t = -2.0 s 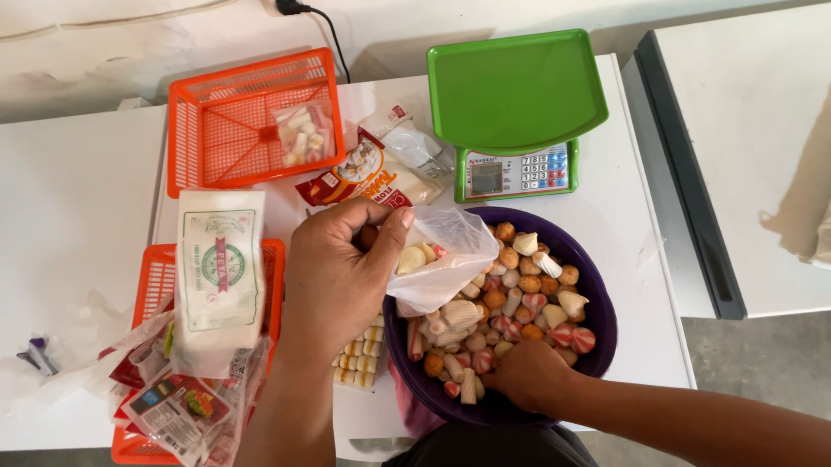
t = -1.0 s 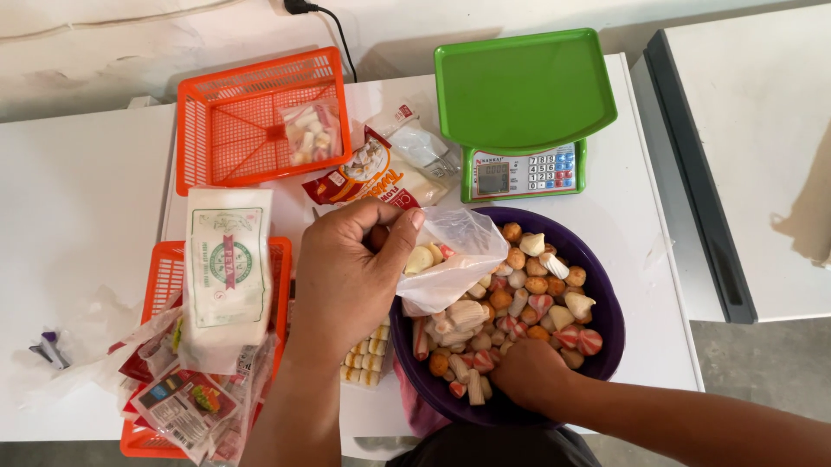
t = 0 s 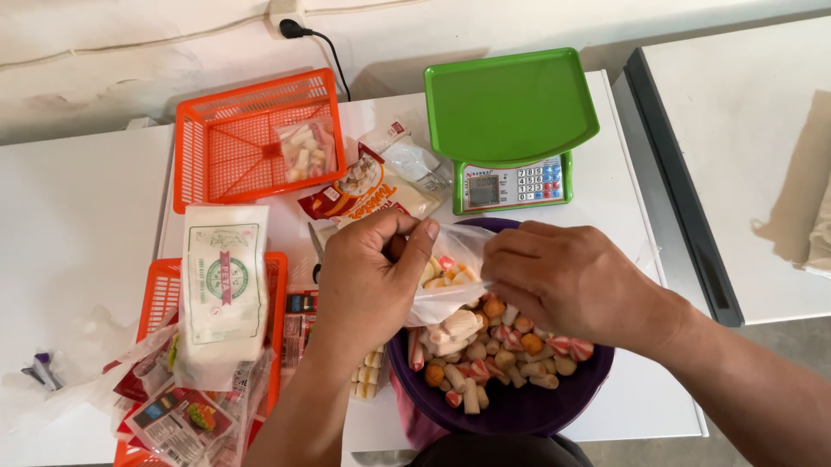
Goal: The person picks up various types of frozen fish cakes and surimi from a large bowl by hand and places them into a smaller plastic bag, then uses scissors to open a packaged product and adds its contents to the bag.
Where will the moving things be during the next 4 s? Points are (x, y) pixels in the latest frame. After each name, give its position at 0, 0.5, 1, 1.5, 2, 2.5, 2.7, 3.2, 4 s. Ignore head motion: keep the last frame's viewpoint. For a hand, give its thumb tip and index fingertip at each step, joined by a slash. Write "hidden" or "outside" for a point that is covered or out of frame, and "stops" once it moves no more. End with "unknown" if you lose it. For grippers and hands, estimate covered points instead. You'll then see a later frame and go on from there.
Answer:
clear plastic bag of fish cakes: (448, 275) (431, 255) (419, 263) (394, 250) stops
left hand: (430, 231)/(425, 251) (397, 200)/(400, 198) (391, 228)/(390, 224) (344, 218)/(337, 213) (341, 213)/(327, 203) (297, 275)/(303, 281) (316, 297)/(311, 268) (314, 282)/(296, 264) (298, 323)/(298, 324)
right hand: (495, 282)/(496, 276) (468, 244)/(474, 245) (440, 240)/(444, 236) (478, 247)/(479, 241) (486, 268)/(488, 260) (518, 296)/(515, 292) (527, 312)/(524, 302) (525, 331)/(520, 322) (496, 310)/(494, 297)

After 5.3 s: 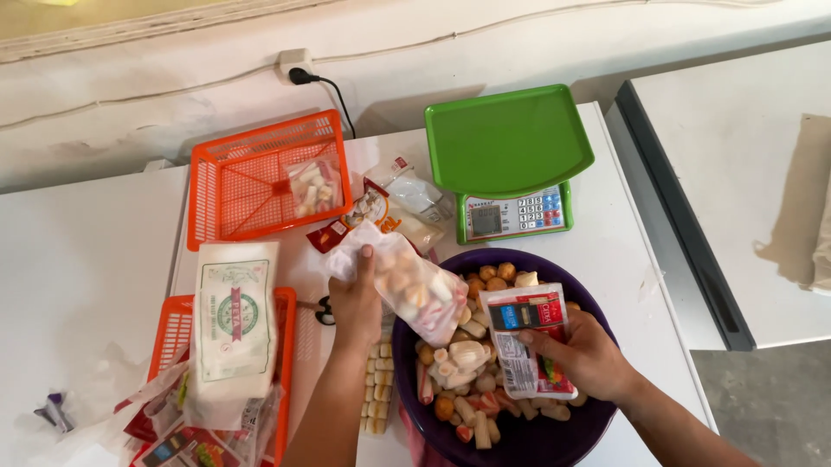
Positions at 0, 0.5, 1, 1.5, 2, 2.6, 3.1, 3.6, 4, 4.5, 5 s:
clear plastic bag of fish cakes: (406, 282) (423, 300) (415, 310) (414, 310) (510, 340) (505, 337) (497, 346) stops
red crab stick package: (528, 341) (553, 326) (552, 331) (547, 332) (598, 294) (566, 289) (513, 305) (495, 330) (497, 313) (492, 312) (477, 329)
left hand: (366, 253)/(380, 265) (367, 272)/(375, 252) (356, 296)/(354, 275) (360, 289)/(363, 290) (494, 329)/(497, 308) (464, 287)/(466, 274) (493, 344)/(489, 300) (471, 347)/(476, 323) (471, 341)/(468, 339) (482, 357)/(464, 362) (427, 308)/(439, 293)
right hand: (527, 339)/(523, 329) (551, 323)/(543, 311) (541, 326)/(537, 327) (538, 328)/(531, 325) (596, 279)/(588, 278) (558, 278)/(552, 283) (532, 309)/(517, 292) (543, 302)/(527, 286) (557, 308)/(554, 303) (564, 315)/(573, 316) (527, 287)/(520, 284)

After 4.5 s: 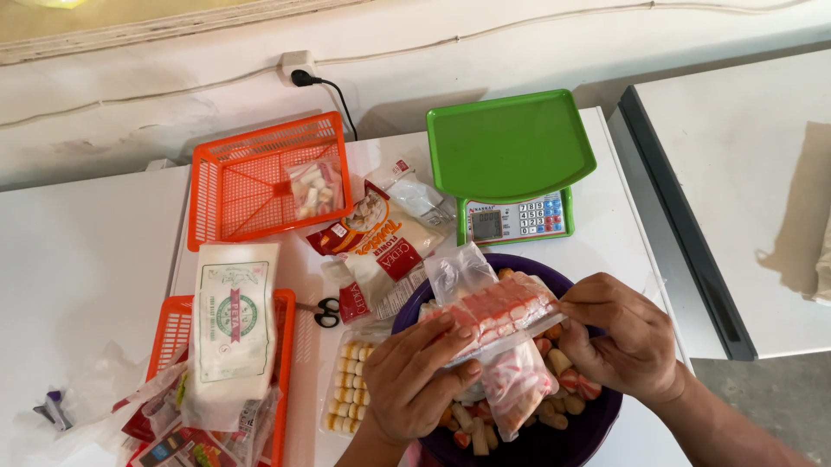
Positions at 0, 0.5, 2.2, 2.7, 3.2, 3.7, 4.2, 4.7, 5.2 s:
red crab stick package: (493, 318) (483, 335) hidden hidden (453, 377) (443, 342) (446, 329) (455, 342) (455, 345)
black-handled scissors: (318, 310) (318, 310) hidden (316, 316) (321, 299) (472, 239) (569, 363) (559, 387) (559, 398)
left hand: (481, 362)/(463, 367) (426, 312)/(439, 297) unknown
right hand: (564, 322)/(573, 323) (527, 293)/(520, 290) (343, 320)/(341, 316) (346, 330)/(353, 323) (321, 297)/(332, 296) (479, 276)/(455, 257) (561, 403)/(541, 355) (550, 421)/(529, 385) (553, 431)/(533, 403)

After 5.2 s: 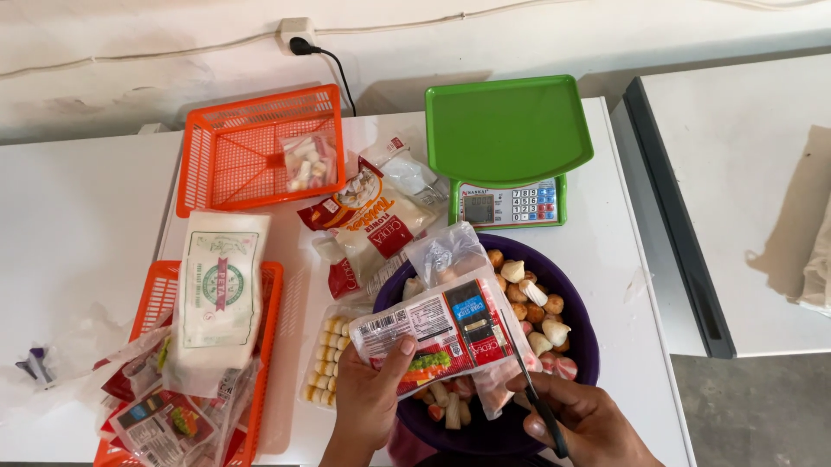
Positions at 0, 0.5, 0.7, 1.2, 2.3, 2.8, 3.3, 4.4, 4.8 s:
red crab stick package: (434, 335) (441, 335) (448, 339) (451, 335) (494, 375) (486, 369) (493, 368) (448, 330) (425, 303)
black-handled scissors: (534, 393) (569, 359) (575, 341) (576, 325) (534, 338) (545, 346) (559, 355) (537, 373) (517, 401)
left hand: (407, 342)/(411, 329) (411, 343)/(416, 327) (417, 346)/(418, 335) (416, 332)/(405, 302) (481, 312)/(479, 305) (459, 308)/(461, 306) (448, 310)/(456, 306) (428, 298)/(404, 260) (412, 281)/(406, 268)
right hand: (527, 424)/(511, 396) (534, 398)/(534, 354) (540, 367)/(537, 316) (524, 355)/(529, 296) (502, 384)/(490, 372) (505, 390)/(493, 369) (522, 390)/(509, 368) (511, 402)/(508, 386) (498, 430)/(493, 425)

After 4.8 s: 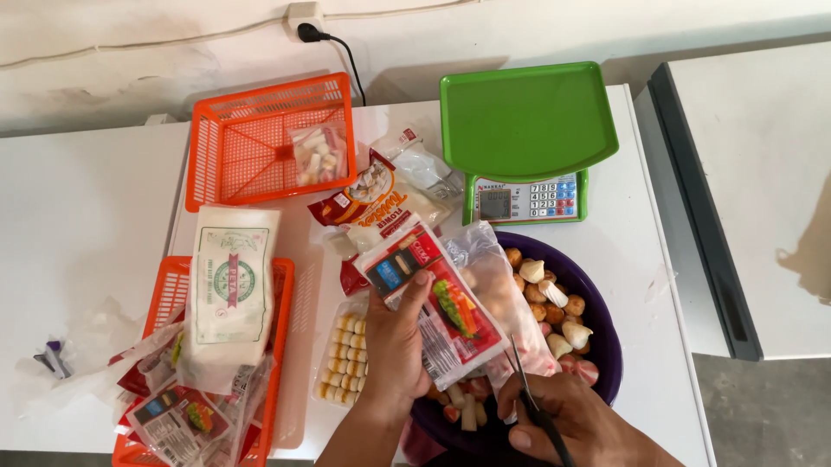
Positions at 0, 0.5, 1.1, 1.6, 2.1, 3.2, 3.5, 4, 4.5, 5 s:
red crab stick package: (435, 302) (445, 310) (447, 313) (451, 320) (459, 324) (446, 318) (471, 338) (475, 357) (454, 324) (482, 322)
black-handled scissors: (530, 402) (530, 398) (533, 404) (534, 405) (535, 405) (564, 354) (540, 354) (545, 383) (561, 347) (576, 339)
left hand: (421, 280)/(415, 266) (439, 289)/(428, 270) (445, 294)/(431, 270) (447, 300)/(437, 278) (456, 308)/(445, 284) (442, 296)/(426, 276) (474, 308)/(460, 275) (480, 324)/(467, 291) (426, 307)/(397, 278) (425, 338)/(397, 310)
right hand: (511, 432)/(505, 426) (512, 433)/(508, 428) (516, 439)/(511, 438) (512, 439)/(525, 444) (517, 440)/(524, 439) (526, 387)/(519, 371) (513, 390)/(514, 396) (513, 423)/(542, 425) (517, 386)/(499, 319) (526, 356)/(521, 348)

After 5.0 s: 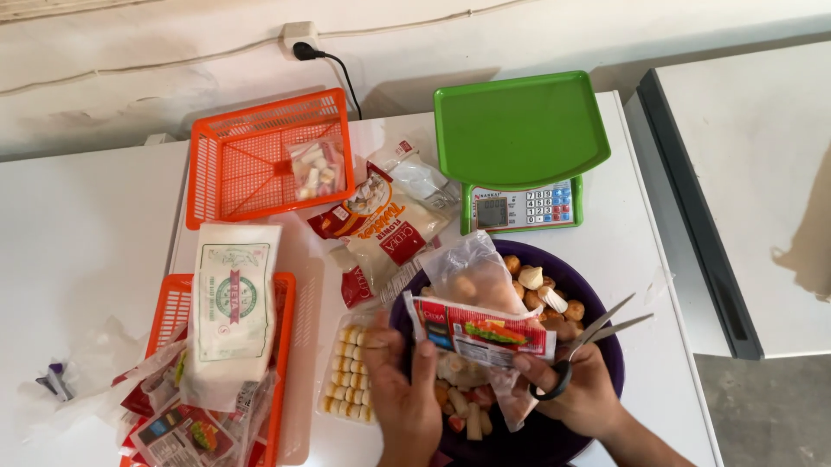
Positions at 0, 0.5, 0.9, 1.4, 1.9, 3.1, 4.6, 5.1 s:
red crab stick package: (480, 333) (495, 361) (516, 362) (537, 369) (549, 329) (515, 332) (501, 343) (512, 347)
black-handled scissors: (574, 348) (567, 330) (576, 319) (582, 310) (607, 277) (575, 290) (567, 298) (550, 308)
left hand: (424, 351)/(396, 323) (495, 326)/(494, 319) (500, 319)/(505, 314) (502, 345)/(506, 345) (474, 373)/(481, 377) (502, 323)/(488, 284) (488, 321)/(469, 292) (478, 321)/(477, 273)
right hand: (525, 366)/(520, 358) (526, 352)/(516, 331) (543, 318)/(534, 314) (552, 306)/(543, 304) (575, 270)/(567, 270) (540, 280)/(530, 285) (508, 309)/(521, 283) (511, 324)/(504, 301)

